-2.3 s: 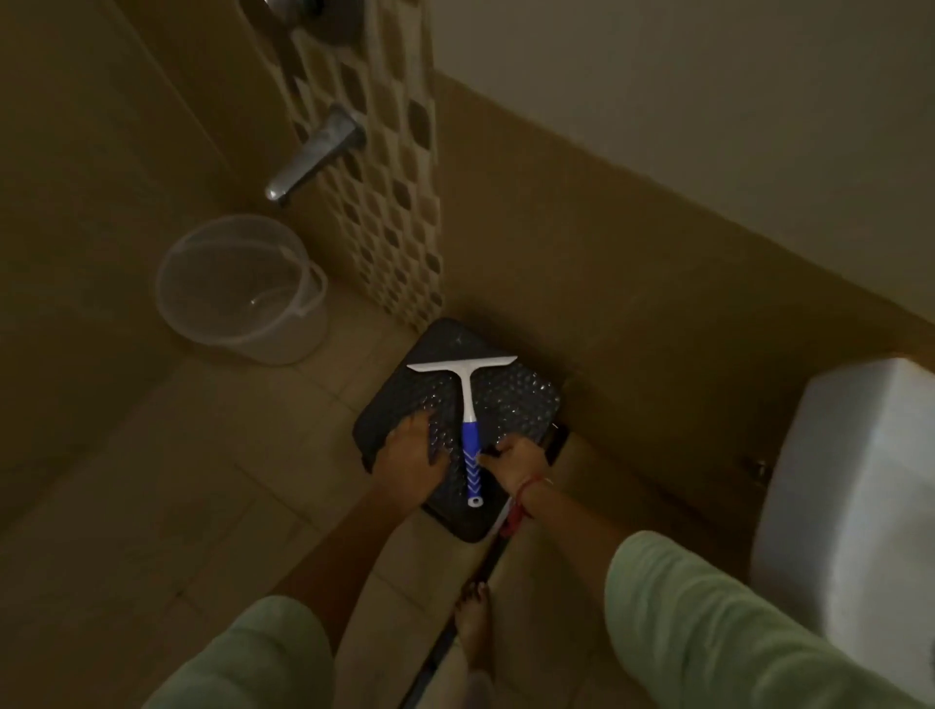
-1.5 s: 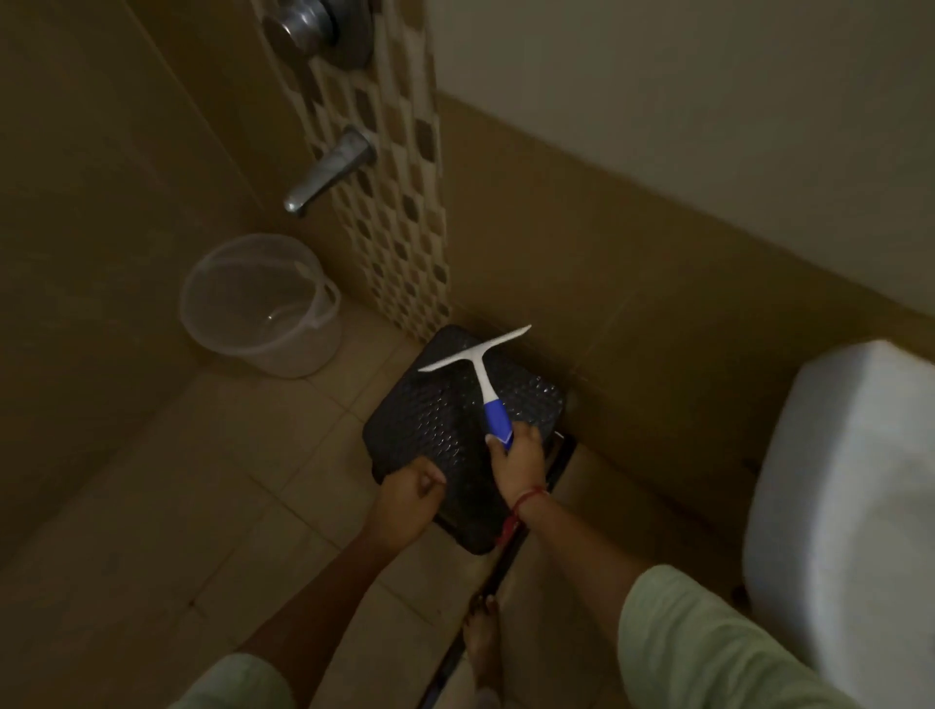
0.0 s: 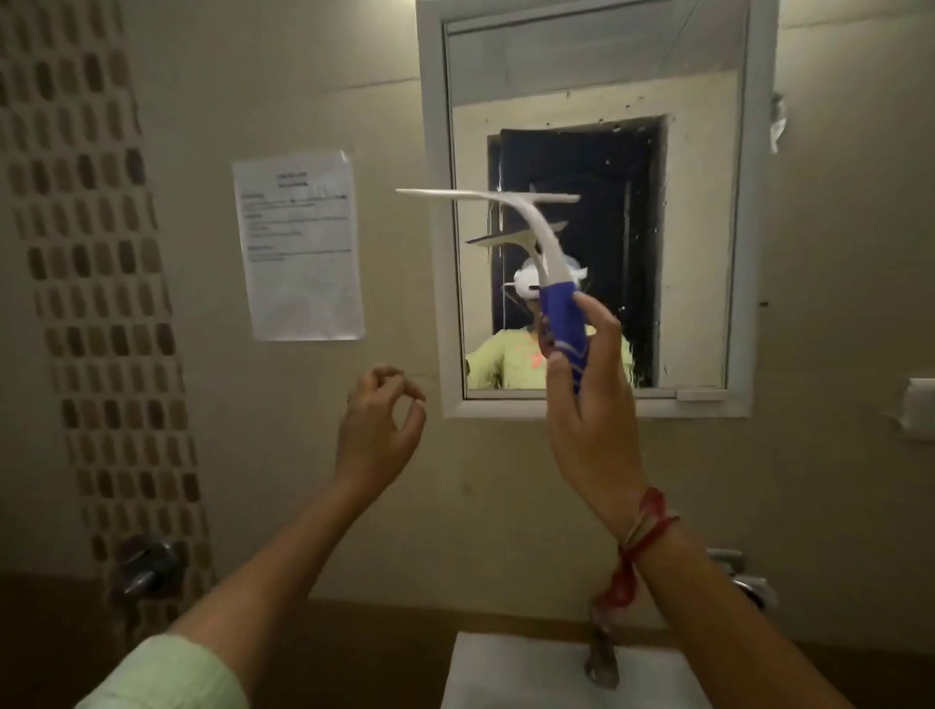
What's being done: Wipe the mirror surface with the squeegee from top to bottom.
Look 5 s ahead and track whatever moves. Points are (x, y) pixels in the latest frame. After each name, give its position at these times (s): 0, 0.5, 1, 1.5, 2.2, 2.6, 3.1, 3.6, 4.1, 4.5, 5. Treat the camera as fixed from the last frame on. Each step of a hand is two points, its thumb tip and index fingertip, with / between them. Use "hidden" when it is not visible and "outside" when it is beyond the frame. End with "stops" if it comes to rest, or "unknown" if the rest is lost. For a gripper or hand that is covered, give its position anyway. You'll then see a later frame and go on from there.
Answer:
white squeegee with blue handle: (557, 279) (550, 103) (517, 89) (517, 126) (523, 137) (523, 178) (523, 201) (522, 214) (522, 229) (526, 219) (530, 232)
left hand: (417, 403)/(419, 399) (452, 276)/(439, 235) (440, 241)/(437, 202) (439, 245)/(435, 207) stops
right hand: (554, 349)/(571, 298) (552, 170)/(578, 114) (514, 151)/(531, 110) (514, 185)/(530, 139) (519, 198)/(537, 148) (514, 242)/(531, 193) (514, 264)/(531, 218) (515, 275)/(534, 230) (512, 292)/(538, 247) (517, 280)/(540, 234) (521, 297)/(542, 252)

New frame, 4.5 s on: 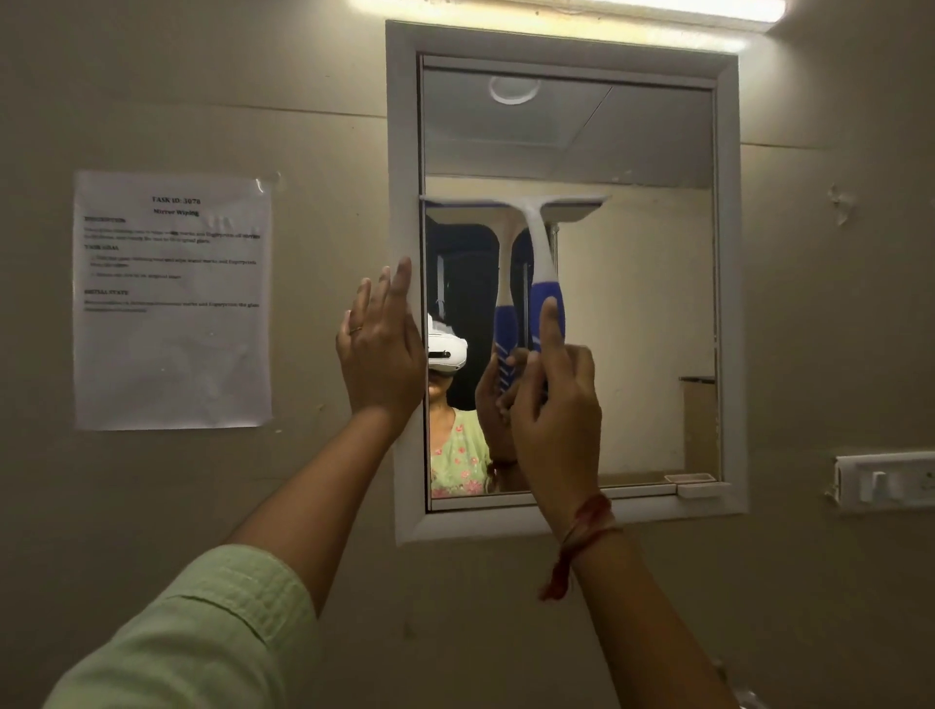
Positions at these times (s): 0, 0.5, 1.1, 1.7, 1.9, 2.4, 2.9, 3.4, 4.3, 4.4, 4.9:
white squeegee with blue handle: (545, 279) (544, 295) (546, 355) (546, 396) (544, 337) (548, 341) (552, 358) (555, 378) (554, 456) (556, 416) (553, 444)
right hand: (525, 355)/(559, 299) (525, 376)/(556, 321) (527, 432)/(550, 380) (526, 469)/(552, 420) (529, 409)/(547, 361) (530, 414)/(545, 371) (531, 427)/(549, 383) (536, 454)/(552, 402) (532, 538)/(553, 482) (535, 494)/(556, 438) (539, 525)/(556, 468)

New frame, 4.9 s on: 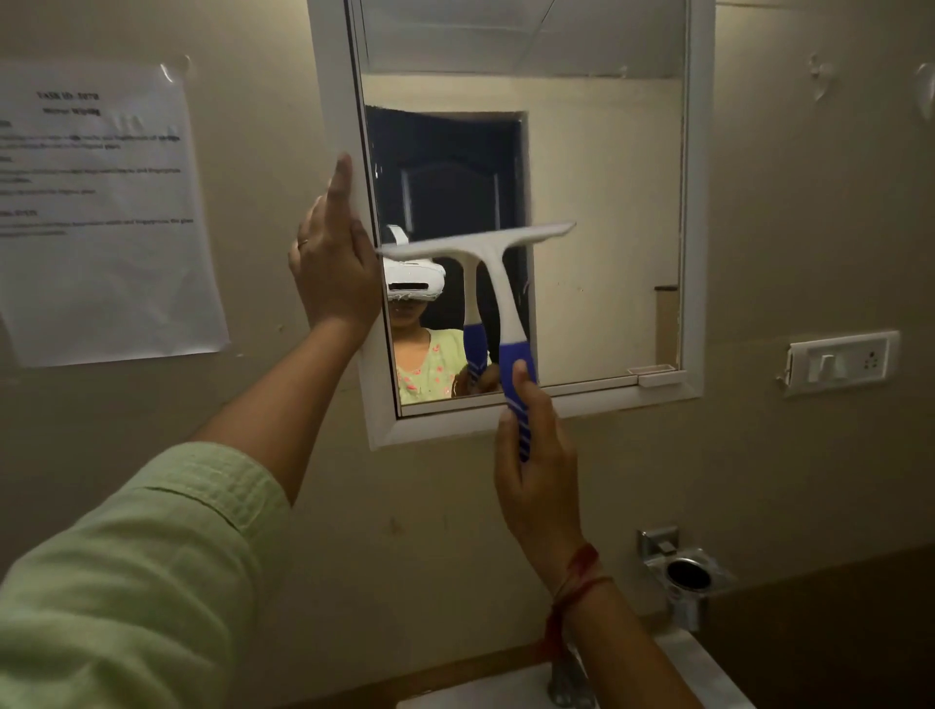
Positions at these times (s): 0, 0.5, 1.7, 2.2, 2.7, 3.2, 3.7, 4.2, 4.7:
white squeegee with blue handle: (513, 338) (516, 369) (523, 456) (526, 472) (528, 493) (538, 499) (537, 502) (532, 487) (537, 467)
left hand: (349, 215)/(335, 160) (349, 213)/(330, 163) (344, 230)/(324, 182) (346, 239)/(328, 188) stops
right hand: (501, 415)/(516, 361) (504, 450)/(520, 394) (502, 531)/(523, 482) (511, 547)/(525, 495) (509, 565)/(529, 515) (521, 574)/(537, 525) (523, 581)/(539, 525) (516, 568)/(538, 513) (523, 545)/(539, 496)

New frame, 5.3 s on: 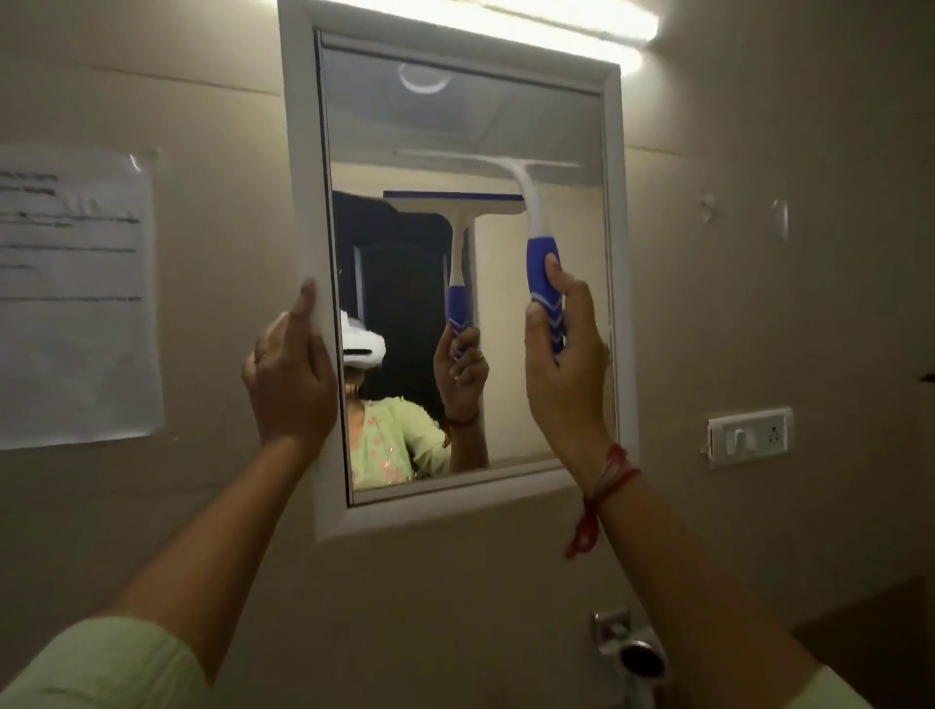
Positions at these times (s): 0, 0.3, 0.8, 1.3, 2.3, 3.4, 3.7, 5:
white squeegee with blue handle: (539, 234) (547, 137) (537, 138) (542, 187) (532, 297) (540, 379) (539, 342) (549, 408)
right hand: (533, 305)/(548, 265) (540, 199)/(558, 171) (532, 199)/(547, 169) (538, 249)/(551, 216) (519, 363)/(535, 322) (529, 448)/(541, 401) (529, 410)/(543, 366) (539, 477)/(552, 434)

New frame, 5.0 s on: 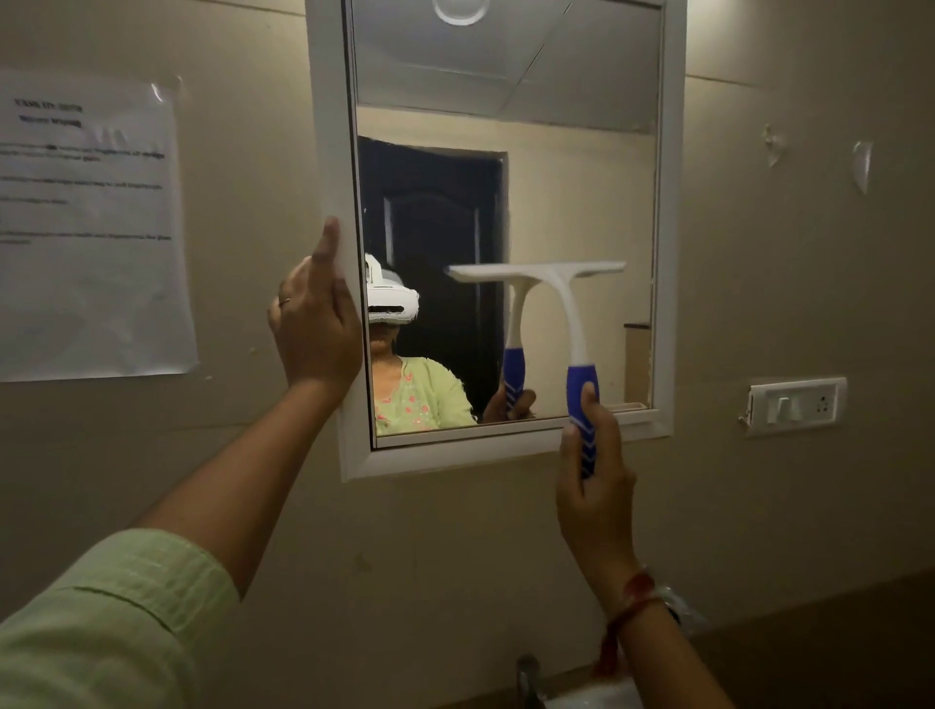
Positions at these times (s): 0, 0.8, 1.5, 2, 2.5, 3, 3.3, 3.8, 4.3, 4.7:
white squeegee with blue handle: (580, 361) (590, 413) (593, 427) (595, 463) (596, 484) (594, 502) (598, 486) (597, 472) (585, 507) (584, 510)
right hand: (565, 431)/(581, 388) (574, 484)/(589, 441) (579, 503)/(592, 456) (582, 542)/(596, 484) (582, 568)/(601, 508) (581, 578)/(597, 521) (587, 569)/(600, 510) (586, 558)/(599, 499) (574, 593)/(590, 530) (568, 604)/(578, 540)

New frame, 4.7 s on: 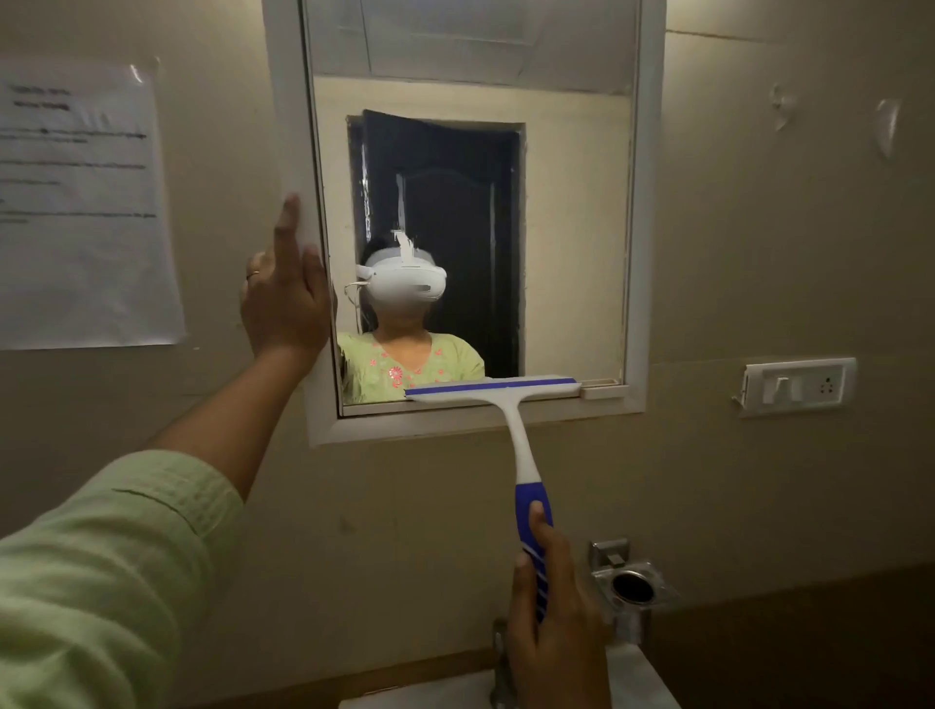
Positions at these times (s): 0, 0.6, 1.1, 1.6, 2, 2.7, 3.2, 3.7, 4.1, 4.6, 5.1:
white squeegee with blue handle: (527, 478) (568, 182) (588, 5) (592, 88) (588, 147) (584, 167) (585, 214) (584, 246) (584, 299) (585, 338) (582, 363)
right hand: (507, 565)/(515, 505) (563, 259)/(576, 208) (576, 81)/(598, 40) (580, 163)/(601, 121) (571, 217)/(592, 176) (567, 235)/(586, 195) (566, 281)/(584, 241) (564, 313)/(583, 270) (565, 365)/(584, 319) (564, 408)/(584, 362) (563, 432)/(581, 385)

